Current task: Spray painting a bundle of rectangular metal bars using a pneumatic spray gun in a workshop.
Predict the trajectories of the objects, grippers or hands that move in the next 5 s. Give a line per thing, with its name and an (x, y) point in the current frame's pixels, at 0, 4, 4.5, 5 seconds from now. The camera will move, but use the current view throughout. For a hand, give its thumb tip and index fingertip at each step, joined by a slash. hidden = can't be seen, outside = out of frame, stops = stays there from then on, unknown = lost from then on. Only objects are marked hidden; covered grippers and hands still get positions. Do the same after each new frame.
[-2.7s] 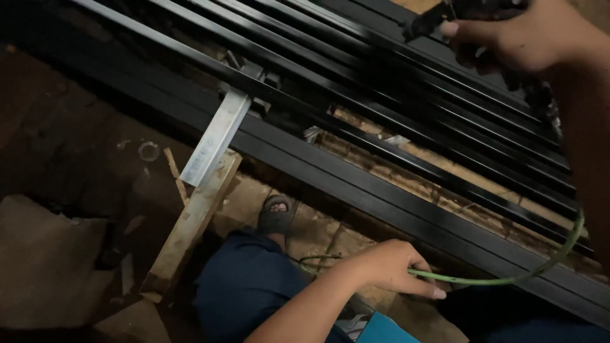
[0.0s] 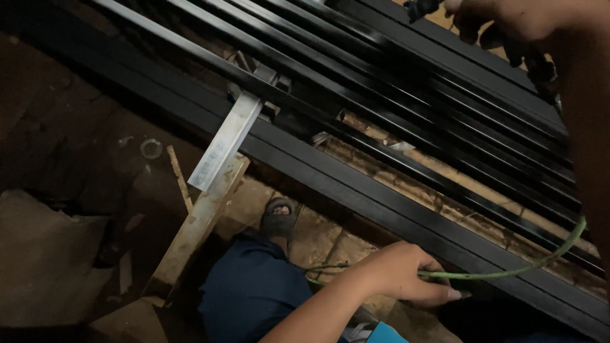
spray gun with metal cup: (481, 10) hidden hidden (440, 15)
green air hose: (500, 274) (476, 268) (471, 251) (479, 268)
left hand: (453, 292)/(445, 293) (448, 289)/(407, 280) (447, 280)/(426, 286) (448, 290)/(419, 293)

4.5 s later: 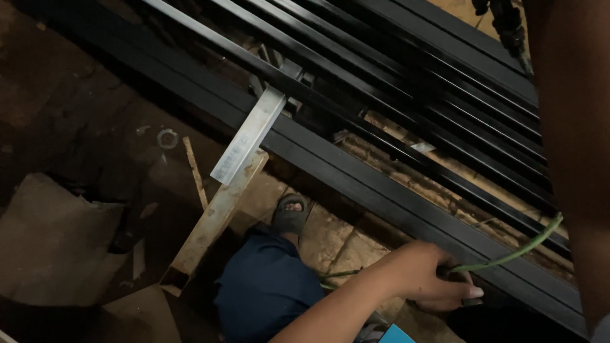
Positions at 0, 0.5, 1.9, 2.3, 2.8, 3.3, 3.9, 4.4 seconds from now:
spray gun with metal cup: hidden (481, 15) (455, 3) (456, 16) (469, 18) (517, 72) (480, 78) (440, 15)
green air hose: (500, 260) (509, 279) (501, 294) (495, 285) (502, 304) (513, 332) (502, 329) (487, 296)
left hand: (474, 289)/(449, 293) (476, 300)/(442, 300) (468, 316)/(427, 301) (468, 314)/(433, 312) (465, 321)/(440, 307) (459, 325)/(443, 309) (449, 325)/(436, 302) (445, 315)/(433, 285)

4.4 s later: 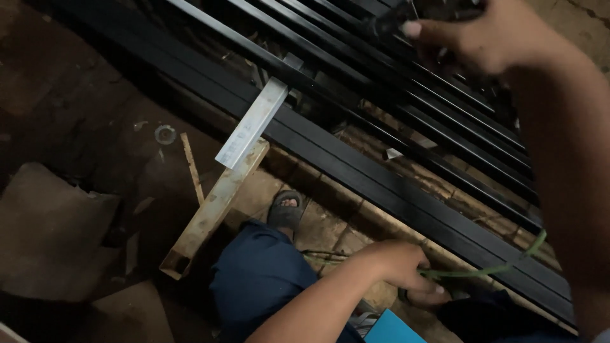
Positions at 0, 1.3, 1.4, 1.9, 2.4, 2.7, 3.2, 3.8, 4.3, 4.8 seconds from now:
spray gun with metal cup: (434, 11) outside outside outside outside outside outside outside outside outside
green air hose: (477, 273) (510, 327) (508, 326) (428, 261) (366, 268) (337, 271) outside (439, 332) (362, 324) (426, 279)
left hand: (438, 290)/(427, 268) (431, 294)/(425, 277) (424, 282)/(414, 274) (409, 252)/(379, 245) (438, 282)/(422, 271) (439, 302)/(396, 295) outside/(333, 335) (347, 340)/(340, 335) (347, 330)/(336, 323) (346, 314)/(326, 293)
right hand: (404, 28)/(423, 51) (599, 136)/(602, 118) outside outside outside outside outside (486, 12)/(474, 11) outside outside

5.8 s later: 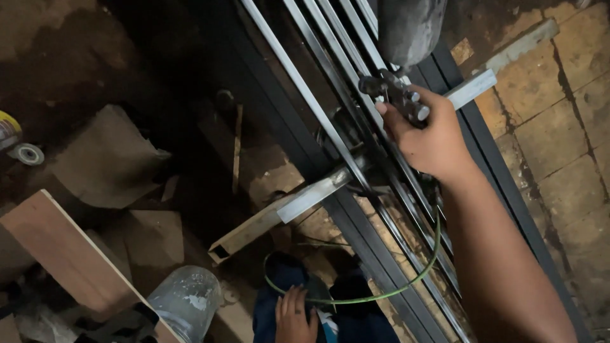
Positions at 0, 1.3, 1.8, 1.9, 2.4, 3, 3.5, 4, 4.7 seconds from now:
spray gun with metal cup: (398, 76) (453, 217) (445, 164) (440, 159) (401, 155) (435, 234) (426, 211) (389, 156) (380, 139)
green air hose: (362, 300) outside (379, 333) (378, 327) (375, 329) outside outside (378, 328) (374, 321)
left hand: (312, 307)/(307, 291) (319, 315)/(314, 312) (315, 319)/(311, 311) (315, 319)/(310, 311) (318, 316)/(310, 310) (318, 318)/(314, 310) (317, 318)/(311, 304) (312, 315)/(306, 301) (316, 311)/(308, 304)
right hand: (378, 105)/(381, 114) (435, 246)/(434, 248) (426, 199)/(428, 195) (425, 191)/(432, 198) (381, 189)/(388, 195) (418, 273)/(416, 260) (408, 248)/(405, 236) (372, 189)/(375, 188) (362, 160)/(371, 172)

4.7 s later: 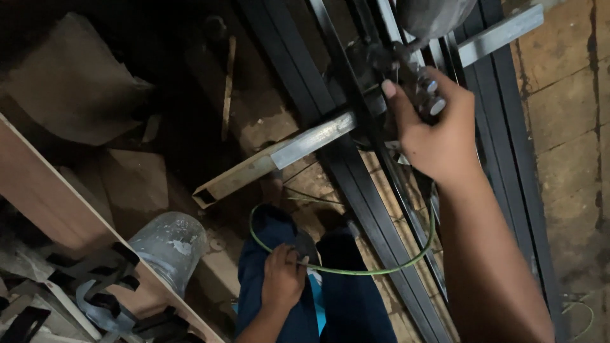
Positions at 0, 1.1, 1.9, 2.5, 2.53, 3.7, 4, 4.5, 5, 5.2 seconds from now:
spray gun with metal cup: (414, 57) (447, 198) (425, 85) (479, 19) (477, 23) (510, 179) (500, 138) (503, 67) (491, 44) (489, 59)
green air hose: (362, 273) (372, 321) (365, 284) (373, 263) (373, 264) (380, 323) (375, 304) (370, 280) (368, 271) (371, 275)
left hand: (305, 261)/(296, 254) (305, 269)/(301, 258) (303, 264)/(298, 253) (310, 265)/(302, 253) (310, 266)/(302, 253) (314, 273)/(310, 257) (312, 270)/(306, 257) (310, 267)/(305, 251) stops
right hand: (387, 85)/(395, 102) (428, 236)/(426, 238) (400, 122)/(406, 125) (445, 34)/(447, 62) (446, 39)/(448, 68) (482, 210)/(483, 218) (472, 170)/(477, 187) (470, 92)/(477, 120) (466, 58)/(467, 61) (462, 79)/(464, 98)

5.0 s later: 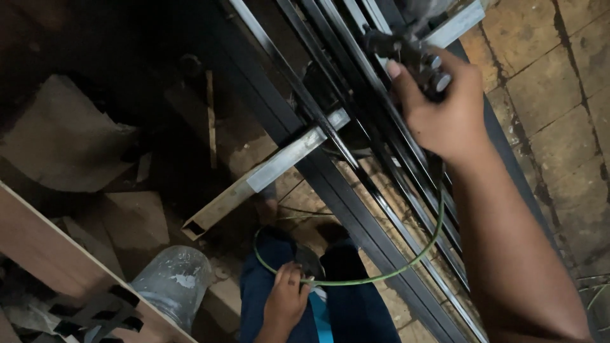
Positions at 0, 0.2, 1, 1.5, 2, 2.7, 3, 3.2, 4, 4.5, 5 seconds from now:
spray gun with metal cup: (412, 48) (415, 61) (458, 151) (470, 138) (448, 82) (445, 34) (437, 59) (445, 80) (477, 151) (456, 105) (442, 54)
green air hose: (367, 280) (370, 284) (380, 317) (381, 313) (380, 293) (374, 273) (381, 285) (380, 293) (388, 318) (379, 300) (369, 274)
left hand: (307, 282)/(300, 267) (309, 281)/(303, 268) (312, 287)/(307, 271) (312, 288)/(307, 278) (312, 287)/(307, 269) (316, 286)/(308, 266) (310, 287)/(309, 276) (310, 286)/(308, 275) (313, 288)/(310, 283) (309, 287)/(308, 278) (311, 282)/(305, 268)
right hand: (391, 64)/(396, 66) (394, 84)/(402, 100) (438, 188)/(440, 191) (448, 171)/(452, 186) (426, 108)/(431, 124) (410, 28)/(418, 59) (415, 78)/(431, 101) (426, 108)/(432, 127) (457, 183)/(460, 195) (433, 132)/(446, 154) (416, 69)/(422, 71)

